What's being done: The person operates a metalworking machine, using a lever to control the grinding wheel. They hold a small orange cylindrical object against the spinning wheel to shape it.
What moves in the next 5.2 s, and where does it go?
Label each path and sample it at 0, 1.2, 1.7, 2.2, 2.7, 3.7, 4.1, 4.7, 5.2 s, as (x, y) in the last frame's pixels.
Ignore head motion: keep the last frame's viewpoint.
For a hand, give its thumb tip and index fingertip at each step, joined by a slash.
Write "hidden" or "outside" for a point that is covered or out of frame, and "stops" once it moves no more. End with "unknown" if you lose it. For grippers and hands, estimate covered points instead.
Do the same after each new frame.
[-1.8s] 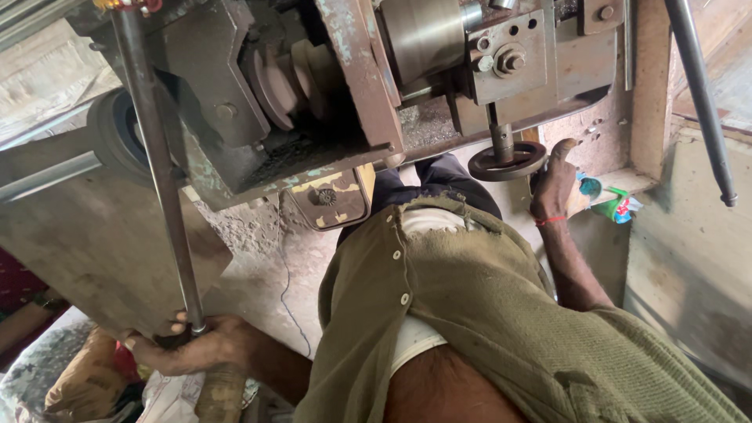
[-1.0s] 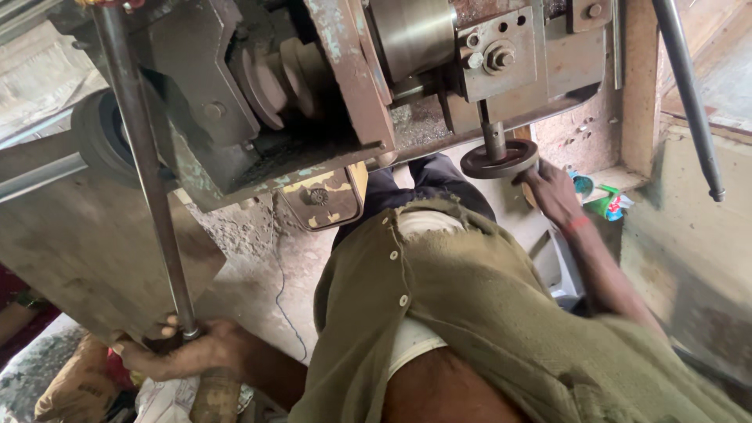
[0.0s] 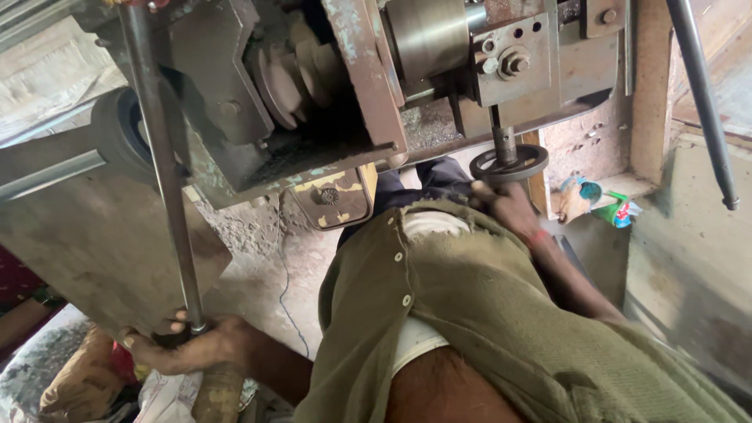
left hand: (136, 346)/(128, 323) (156, 337)/(133, 330) (174, 323)/(139, 337) (159, 323)/(131, 332) (168, 327)/(134, 342) (176, 314)/(144, 339) (175, 314)/(134, 339) stops
right hand: (486, 181)/(484, 186) (500, 176)/(494, 185) (493, 194)/(484, 192) (496, 183)/(490, 181) (539, 155)/(511, 164) (500, 173)/(497, 174) (513, 191)/(505, 194) (497, 183)/(496, 175) (541, 151)/(517, 165)

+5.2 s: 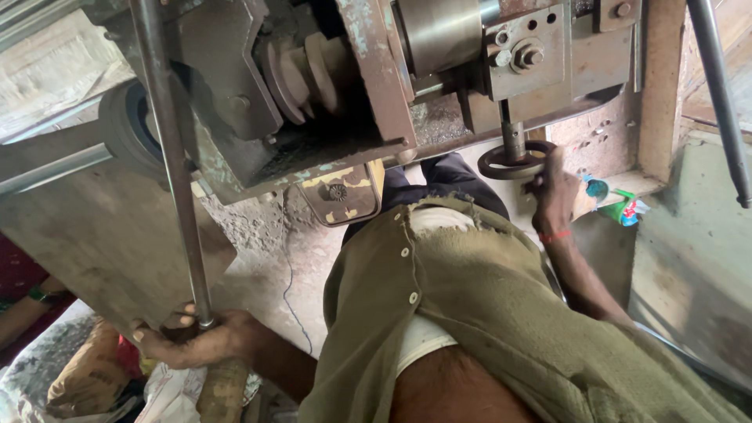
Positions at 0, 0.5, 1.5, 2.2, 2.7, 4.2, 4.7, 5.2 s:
left hand: (183, 309)/(142, 336) (181, 307)/(144, 332) (160, 335)/(139, 324) (181, 306)/(140, 335) (175, 318)/(143, 326) (185, 307)/(141, 338) (174, 314)/(139, 329) (178, 312)/(146, 328)
right hand: (554, 152)/(527, 166) (589, 143)/(556, 178) (489, 182)/(491, 179) (507, 171)/(504, 169) (583, 143)/(539, 157) (502, 174)/(497, 169) (498, 177)/(494, 188) (584, 144)/(541, 166)

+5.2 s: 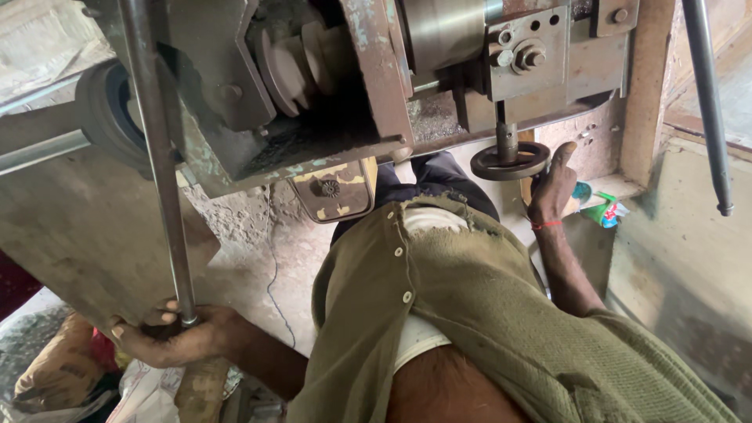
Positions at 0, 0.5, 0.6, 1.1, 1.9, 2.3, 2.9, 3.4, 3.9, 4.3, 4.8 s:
right hand: (575, 147)/(532, 168) (555, 154)/(524, 172) (511, 173)/(502, 186) (489, 196)/(482, 194) (489, 179)/(487, 182) (569, 150)/(531, 158) (565, 150)/(532, 169) (530, 178)/(523, 183) (488, 175)/(486, 173) (492, 176)/(487, 172) (572, 147)/(531, 157)

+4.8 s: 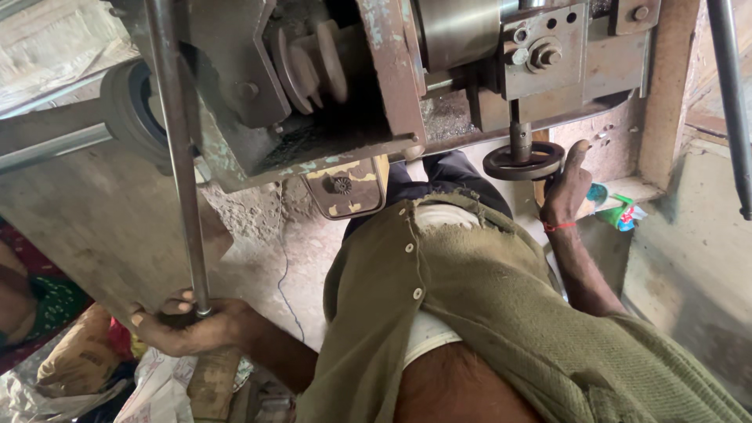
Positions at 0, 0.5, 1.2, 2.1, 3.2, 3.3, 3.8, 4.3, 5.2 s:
long steel lever with knob: (182, 157) (180, 157) (178, 157) (181, 155) (179, 156) (178, 154) (168, 153) (170, 153) (178, 155)
left hand: (168, 316)/(140, 312) (172, 312)/(139, 322) (181, 295)/(137, 325) (179, 297)/(140, 322) (175, 296)/(140, 317) (168, 302)/(134, 322) (133, 329)/(128, 307) (167, 317)/(132, 321) (177, 298)/(141, 318)
right hand: (587, 145)/(544, 155) (594, 141)/(553, 171) (523, 189)/(515, 188) (495, 181)/(496, 180) (550, 158)/(532, 171) (499, 176)/(500, 171) (489, 190)/(488, 187) (518, 187)/(509, 186) (594, 146)/(559, 179)

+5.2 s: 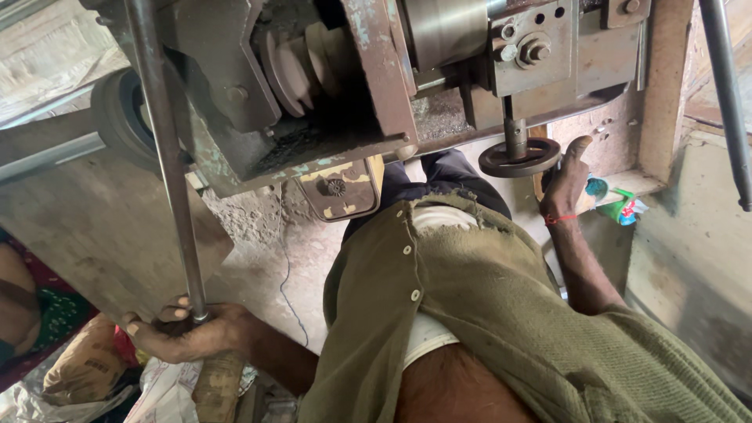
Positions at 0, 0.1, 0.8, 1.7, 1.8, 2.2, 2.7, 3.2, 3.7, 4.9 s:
left hand: (174, 304)/(138, 324) (170, 309)/(138, 323) (131, 334)/(129, 312) (176, 302)/(137, 330) (176, 302)/(132, 332) (175, 317)/(144, 326) (144, 333)/(136, 308) (174, 314)/(139, 322) (137, 340)/(131, 311) (171, 309)/(142, 327)
right hand: (591, 140)/(556, 173) (591, 138)/(556, 172) (513, 162)/(511, 166) (528, 165)/(519, 158) (501, 165)/(498, 162) (577, 143)/(539, 152) (587, 142)/(552, 171) (494, 176)/(495, 184) (485, 178)/(480, 169) (576, 140)/(536, 156)

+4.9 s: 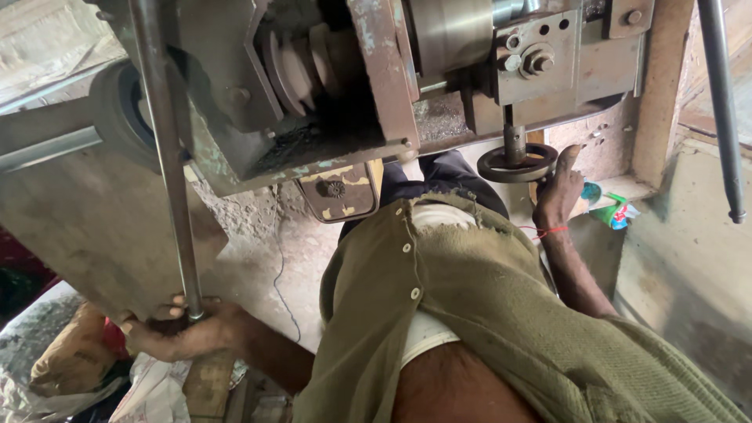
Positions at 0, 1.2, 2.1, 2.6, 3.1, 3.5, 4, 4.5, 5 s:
left hand: (168, 307)/(138, 325) (142, 324)/(119, 314) (154, 314)/(126, 319) (132, 337)/(129, 309) (171, 312)/(135, 330) (165, 310)/(132, 328) (184, 317)/(160, 328) (143, 332)/(126, 313) (150, 332)/(131, 317)
right hand: (577, 147)/(536, 161) (522, 191)/(516, 197) (496, 175)/(491, 183) (586, 150)/(544, 170) (587, 142)/(546, 166) (491, 175)/(488, 174) (510, 172)/(495, 168) (524, 172)/(519, 165) (582, 150)/(541, 173)

